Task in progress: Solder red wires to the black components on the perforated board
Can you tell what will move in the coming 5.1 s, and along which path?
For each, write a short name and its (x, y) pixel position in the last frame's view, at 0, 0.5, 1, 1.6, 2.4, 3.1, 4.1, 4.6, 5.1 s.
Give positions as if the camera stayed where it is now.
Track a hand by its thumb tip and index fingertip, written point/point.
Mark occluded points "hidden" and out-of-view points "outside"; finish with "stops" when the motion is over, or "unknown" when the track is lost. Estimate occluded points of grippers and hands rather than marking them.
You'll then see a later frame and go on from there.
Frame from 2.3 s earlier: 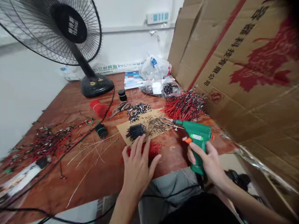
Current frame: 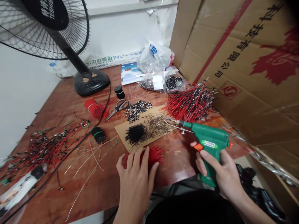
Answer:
green soldering gun: (209, 144) (210, 145) (209, 144) (205, 143) (207, 144) (202, 140) (204, 137) stops
left hand: (155, 163)/(150, 148) (147, 157)/(150, 155) (145, 154)/(147, 152) (148, 127)/(151, 127) (157, 125)/(154, 128) (155, 126)/(154, 129) (152, 125)/(151, 128) (154, 129)/(153, 129) (155, 128)/(155, 129)
right hand: (202, 152)/(196, 141) (203, 152)/(196, 142) (202, 151)/(195, 143) (198, 150)/(193, 142) (200, 152)/(194, 149) (195, 146)/(193, 147) (198, 144)/(197, 146) (199, 143)/(195, 143) (199, 140)/(194, 138)

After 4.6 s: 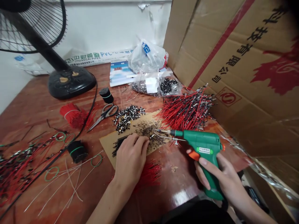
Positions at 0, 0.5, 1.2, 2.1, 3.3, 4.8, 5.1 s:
right hand: (199, 159)/(194, 156) (200, 157)/(192, 150) (201, 160)/(194, 156) (200, 159)/(194, 156) (199, 163)/(195, 163) (199, 161)/(193, 161) (199, 161)/(193, 159)

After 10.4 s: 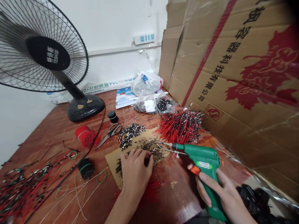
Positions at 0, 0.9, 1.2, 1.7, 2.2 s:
green soldering gun: (204, 164) (182, 147) (180, 147) (178, 145) (178, 144)
small black and silver component: (156, 154) (167, 163) (166, 162) stops
left hand: (151, 155)/(151, 157) (157, 169)/(161, 166) (160, 172)/(161, 167) (161, 171)/(165, 168) (159, 170)/(165, 169)
right hand: (200, 173)/(196, 174) (167, 165)/(171, 148) (167, 166)/(169, 148) (167, 163)/(168, 147) (167, 163)/(167, 145)

